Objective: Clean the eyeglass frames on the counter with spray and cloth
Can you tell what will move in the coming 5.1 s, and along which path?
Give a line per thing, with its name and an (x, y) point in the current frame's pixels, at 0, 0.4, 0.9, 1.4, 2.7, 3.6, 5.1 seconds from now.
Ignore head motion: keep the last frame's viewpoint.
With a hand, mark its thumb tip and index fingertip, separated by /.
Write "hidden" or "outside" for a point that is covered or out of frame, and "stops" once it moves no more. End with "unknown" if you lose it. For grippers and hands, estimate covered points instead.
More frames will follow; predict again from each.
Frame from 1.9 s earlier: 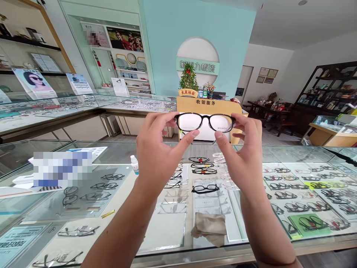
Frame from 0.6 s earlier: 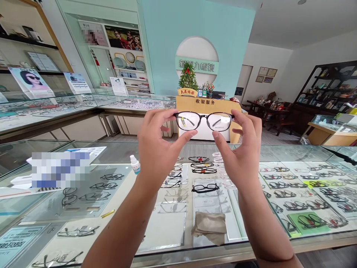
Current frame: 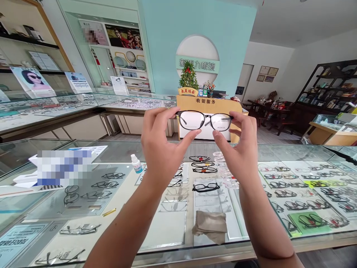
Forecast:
black oval-rimmed eyeglasses: (206, 121) (203, 127) (195, 161) (193, 166) (191, 167) (192, 168) (191, 166)
left hand: (197, 129)/(183, 109) (201, 131)/(185, 111) (192, 153)/(180, 142) (193, 162)/(182, 149) (194, 164)/(184, 150) (198, 170)/(192, 150) (200, 169)/(201, 167)
right hand: (216, 133)/(227, 114) (216, 134)/(230, 111) (224, 147)/(224, 138) (214, 155)/(210, 150) (214, 154)/(207, 152) (205, 163)/(203, 162) (204, 163)/(204, 163)

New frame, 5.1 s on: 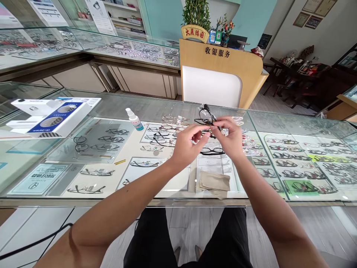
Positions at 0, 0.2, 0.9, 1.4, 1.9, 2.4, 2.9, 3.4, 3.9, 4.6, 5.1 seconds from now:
black oval-rimmed eyeglasses: (208, 119) (206, 118) (207, 124) (213, 137) (213, 143) (213, 145) (213, 144) (206, 144) stops
round black eyeglasses with orange tag: (211, 135) (211, 135) (211, 135) (211, 135) hidden hidden hidden (210, 125) (195, 122) (205, 125) (209, 130)
left hand: (208, 132)/(208, 130) (207, 129)/(206, 128) (202, 130)/(202, 131) (205, 137)/(203, 139) (209, 141)/(208, 141) (214, 152)/(213, 150) (207, 150)/(206, 151) (206, 138)/(205, 142) (200, 126)/(203, 132) (204, 127)/(197, 134) (209, 133)/(201, 140)
right hand: (212, 126)/(212, 126) (207, 130)/(205, 127) (217, 124)/(217, 120) (224, 126)/(221, 129) (216, 133)/(211, 138) (214, 133)/(210, 139) (213, 133)/(209, 139) (217, 127)/(210, 131) (209, 135)/(198, 123) (212, 126)/(209, 131) (212, 129)/(213, 133)

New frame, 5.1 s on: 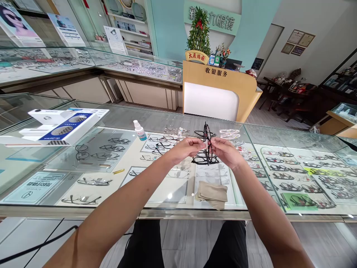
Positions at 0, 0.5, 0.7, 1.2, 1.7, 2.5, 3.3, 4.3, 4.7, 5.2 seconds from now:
round black eyeglasses with orange tag: (208, 142) (209, 142) (212, 141) (214, 139) (213, 139) (224, 130) (235, 127) (229, 127) (211, 134) (202, 140)
small spray bottle: (140, 131) (140, 131) (140, 131) (140, 131) (140, 131) (140, 131) hidden (161, 117) (181, 136) (191, 139)
left hand: (208, 145)/(201, 150) (209, 146)/(202, 150) (203, 142)/(193, 145) (182, 123)/(192, 129) (200, 135)/(202, 137) (198, 132)/(196, 135) (147, 121)/(132, 112) (172, 117)/(167, 118) (173, 115)/(183, 140) (195, 131)/(193, 142)
right hand: (211, 141)/(212, 145) (212, 142)/(213, 145) (215, 139)/(215, 143) (217, 139)/(217, 142) (217, 137)/(218, 141) (225, 130)/(224, 135) (236, 127)/(237, 132) (225, 131)/(230, 132) (211, 138)/(211, 138) (205, 144)/(202, 142)

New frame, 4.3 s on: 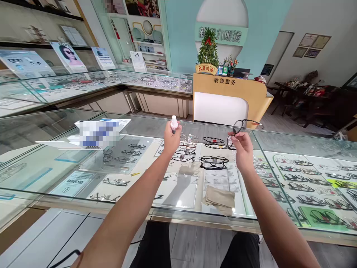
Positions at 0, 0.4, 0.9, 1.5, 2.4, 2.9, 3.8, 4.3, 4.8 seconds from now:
round black eyeglasses with orange tag: (235, 133) (218, 140) (209, 145) (217, 139) (224, 138) (225, 139) (233, 133) stops
small spray bottle: (174, 125) (191, 141) (200, 145) (204, 147) (152, 132) (152, 133) (155, 135) stops
beige cleaning cloth: (220, 199) (220, 199) (220, 199) (220, 199) (220, 199) (220, 199) (226, 197) (222, 192) hidden
left hand: (183, 125)/(179, 125) (184, 123)/(192, 146) (203, 137)/(202, 147) (210, 146)/(204, 154) (157, 128)/(156, 130) (157, 133)/(152, 131) (220, 204)/(226, 196) (223, 179)/(220, 179) unknown
right hand: (232, 137)/(236, 138) (218, 143)/(218, 143) (213, 149)/(210, 148) (221, 142)/(218, 142) (228, 138)/(227, 142) (228, 138)/(228, 142) (236, 130)/(232, 136) stops

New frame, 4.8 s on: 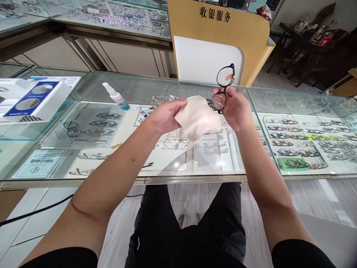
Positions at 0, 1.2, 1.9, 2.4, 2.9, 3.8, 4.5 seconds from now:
round black eyeglasses with orange tag: (223, 88) (229, 86) (226, 88) (213, 97) (200, 106) (197, 105) (196, 108)
beige cleaning cloth: hidden (203, 109) (203, 108) (189, 96) (187, 92) (190, 101) (194, 102)
right hand: (230, 83)/(223, 93) (238, 84)/(230, 91) (235, 85)/(228, 93) (216, 95)/(217, 102) (201, 105)/(199, 111) (198, 108)/(197, 112) (196, 110)/(191, 114)

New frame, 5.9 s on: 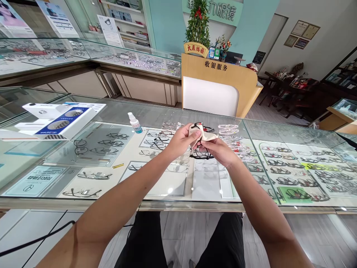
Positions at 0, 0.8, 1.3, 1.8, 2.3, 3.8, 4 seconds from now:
round black eyeglasses with orange tag: (200, 139) (203, 139) (203, 139) (201, 138) (200, 139) (209, 130) (211, 128)
left hand: (204, 131)/(199, 135) (201, 131)/(200, 135) (200, 130)/(198, 135) (200, 128)/(198, 136) (198, 126)/(198, 135) (194, 122)/(196, 131) (197, 125)/(199, 135)
right hand: (200, 141)/(197, 143) (204, 139)/(202, 142) (203, 139)/(201, 143) (202, 139)/(199, 143) (201, 140)/(198, 144) (212, 131)/(211, 135) (214, 129)/(212, 132)

